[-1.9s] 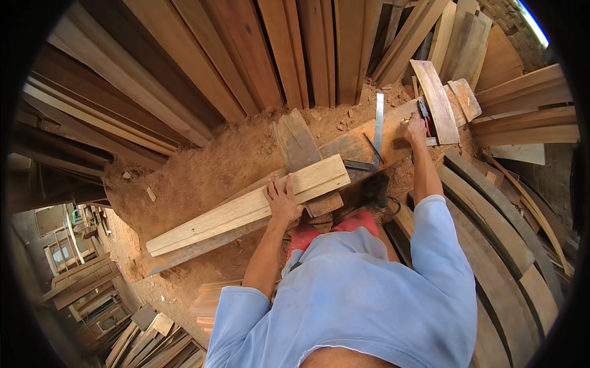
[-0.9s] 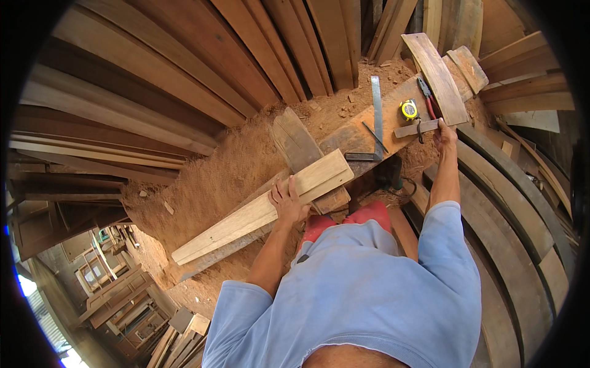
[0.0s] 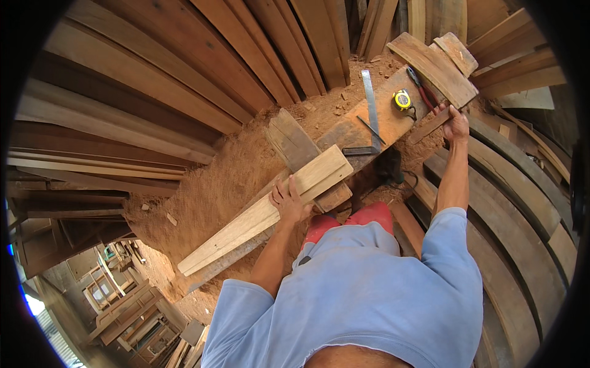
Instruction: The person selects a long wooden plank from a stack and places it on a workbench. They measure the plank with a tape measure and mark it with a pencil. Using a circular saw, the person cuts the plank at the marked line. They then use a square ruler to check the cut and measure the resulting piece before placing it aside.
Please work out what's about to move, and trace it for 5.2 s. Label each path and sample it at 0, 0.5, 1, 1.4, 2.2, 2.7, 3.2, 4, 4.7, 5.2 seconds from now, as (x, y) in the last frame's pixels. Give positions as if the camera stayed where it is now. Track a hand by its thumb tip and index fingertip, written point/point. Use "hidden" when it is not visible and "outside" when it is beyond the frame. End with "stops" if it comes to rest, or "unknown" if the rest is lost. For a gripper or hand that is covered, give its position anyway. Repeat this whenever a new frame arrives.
long pale wooden plank: (267, 211) (266, 211) (255, 219) (257, 216) (259, 215) (259, 214) (260, 212) (255, 216) (262, 212) (264, 209)
brown wooden saw guide with cross strip: (434, 70) (442, 98) (328, 147) (318, 141) (307, 135) (307, 134) (309, 133) (305, 138) stops
left hand: (309, 206)/(290, 176) (309, 198)/(291, 170) (312, 204)/(297, 174) (314, 214)/(306, 180) (312, 209)/(315, 191) (312, 208)/(316, 192) (314, 207)/(317, 192) (305, 215)/(307, 201) (312, 211)/(314, 197) (311, 211)/(314, 197)
right hand: (450, 105)/(449, 103) (431, 141)/(438, 136) (341, 199)/(337, 200) (329, 194)/(328, 194) (327, 183)/(329, 180) (326, 181)/(328, 178) (335, 179)/(338, 177) (347, 158)/(347, 155) (345, 153)/(346, 152) (375, 135)/(376, 134)

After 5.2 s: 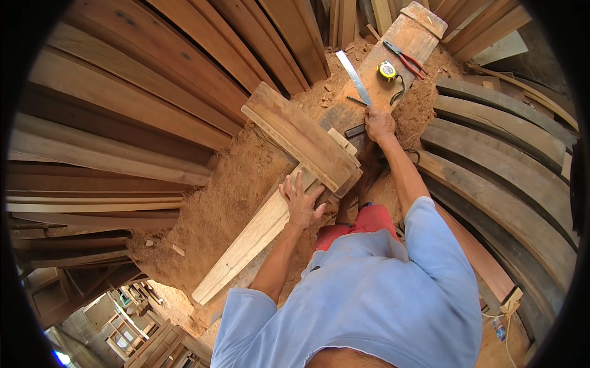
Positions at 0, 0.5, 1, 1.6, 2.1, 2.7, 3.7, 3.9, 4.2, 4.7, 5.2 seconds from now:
long pale wooden plank: (272, 216) (273, 218) (270, 216) (266, 217) (267, 213) (263, 208) (254, 238) (250, 238) (259, 230) (270, 212) (266, 216)
steel try square with black handle: (363, 95) (377, 88) stops
teal circular saw: (391, 152) (391, 152) (391, 152) (391, 152) (391, 152) (391, 152) (391, 152) (399, 158) (400, 151) (416, 188) (433, 209)
left hand: (322, 207)/(322, 192) (322, 208)/(322, 192) (322, 205)/(312, 179) (323, 204)/(311, 175) (322, 201)/(311, 174) (313, 205)/(303, 178) (316, 219)/(306, 191) (317, 221)/(307, 191) (318, 214)/(306, 185) (318, 208)/(308, 181) (320, 204)/(310, 176)
right hand: (368, 115)/(369, 114) (353, 137)/(355, 127) (343, 156)/(345, 139) (347, 149)/(349, 137) (381, 212)/(386, 214) (335, 161)/(339, 163) (377, 172)/(376, 166) (380, 169)/(380, 164) (393, 160)/(395, 157) (411, 200)/(413, 199) (437, 242)/(440, 231)

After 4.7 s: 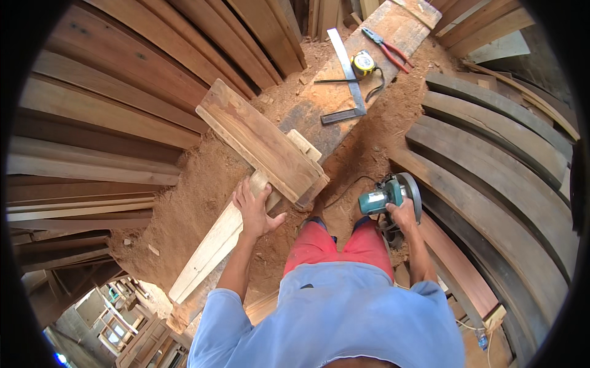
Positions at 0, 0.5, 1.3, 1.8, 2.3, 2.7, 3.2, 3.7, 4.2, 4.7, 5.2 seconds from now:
long pale wooden plank: (235, 219) (231, 222) (227, 233) (219, 237) (219, 237) (219, 237) (224, 229) (233, 223) stops
teal circular saw: (392, 197) (393, 254) (315, 212) (325, 199) (329, 177) (327, 183) (330, 196) (319, 211) (319, 214) (308, 225) (304, 224)
left hand: (281, 218)/(268, 189) (284, 212)/(272, 183) (292, 208)/(277, 177) (320, 261)/(314, 259) (353, 295)/(350, 296) (316, 256)/(297, 246) (288, 214)/(255, 189) (284, 212)/(261, 185) stops
right hand: (388, 207)/(390, 206) (404, 276)/(409, 262) (338, 220)/(343, 211) (339, 197)/(343, 190) (340, 179)/(344, 175) (337, 184)/(340, 177) (347, 199)/(350, 193) (339, 218)/(339, 200) (340, 218)/(343, 208) (333, 232)/(336, 223) (330, 232)/(333, 226)

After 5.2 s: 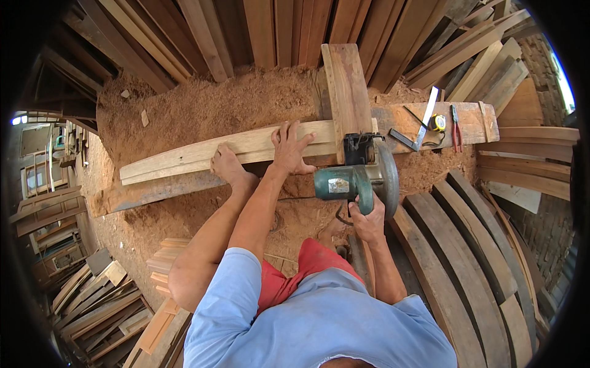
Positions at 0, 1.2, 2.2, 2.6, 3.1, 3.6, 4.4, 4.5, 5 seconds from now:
teal circular saw: (360, 178) (358, 166) (358, 158) (358, 154) (357, 150) (356, 145) (355, 133) (355, 132) (356, 121)
left hand: (310, 169)/(313, 137) (312, 168)/(314, 137) (298, 149)/(314, 137) (299, 155)/(313, 137) (309, 169)/(314, 137) stops
right hand: (353, 204)/(358, 201) (351, 191)/(357, 188) (352, 181)/(357, 178) (351, 176)/(355, 174) (352, 172)/(355, 169) (351, 166)/(354, 163) (350, 153)/(353, 150) (351, 152)/(353, 149) (347, 138)/(348, 128)

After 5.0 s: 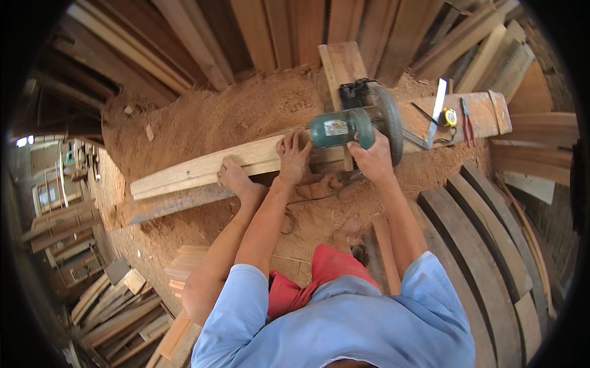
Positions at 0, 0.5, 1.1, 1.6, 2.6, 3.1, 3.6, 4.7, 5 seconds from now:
long pale wooden plank: (255, 158) (250, 159) (252, 157) (271, 153) (287, 143) (260, 159) (234, 166) (271, 148) (274, 152)
brown wooden saw guide with cross strip: (346, 74) (346, 74) (346, 74) (346, 74) (346, 74) (346, 74) (346, 74) (387, 100) (389, 113)
teal circular saw: (360, 124) (358, 118) (426, 214) (408, 201) (390, 185) stops
small pale wood offcut: hidden hidden (388, 133) (388, 133) (388, 133) (385, 130) (438, 133) hidden hidden
left hand: (318, 177)/(310, 144) (310, 175)/(307, 140) (304, 175)/(306, 131) (294, 181)/(298, 132) (291, 184)/(304, 133) (298, 180)/(308, 134) (314, 184)/(321, 137) (362, 171)/(373, 140) (333, 149)/(323, 114)
right hand: (351, 143)/(352, 132) (350, 134)/(357, 124) (417, 223)/(419, 215) (397, 204)/(398, 200) (371, 195)/(372, 195) (380, 144)/(396, 140) (422, 130)/(427, 133) (393, 140)/(393, 137) (406, 160)/(405, 157)

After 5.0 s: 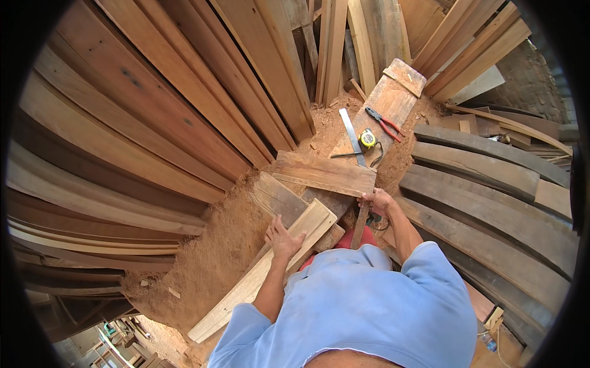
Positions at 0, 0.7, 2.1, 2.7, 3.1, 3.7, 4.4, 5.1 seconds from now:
long pale wooden plank: (269, 267) (272, 263) (272, 258) (279, 253) (283, 254) (290, 256) (294, 253) (281, 253)
brown wooden saw guide with cross strip: (324, 174) (383, 93) (389, 102) stops
steel try square with black handle: (356, 147) (356, 147) (368, 175) (379, 211) (332, 201) (318, 198) (321, 197) (324, 200)
left hand: (305, 234)/(280, 216) (296, 233)/(280, 226) (297, 227)/(281, 221) (297, 237)/(282, 223) (299, 253)/(287, 241) (302, 258)/(291, 251) (303, 259)/(294, 244) (301, 260)/(289, 227)
right hand: (362, 196)/(360, 192) (410, 128)/(404, 128) (367, 197)/(367, 199) (378, 233)/(383, 234) (344, 225)/(346, 223) (332, 224)/(332, 220) (332, 222)/(330, 217) (337, 221)/(336, 218)

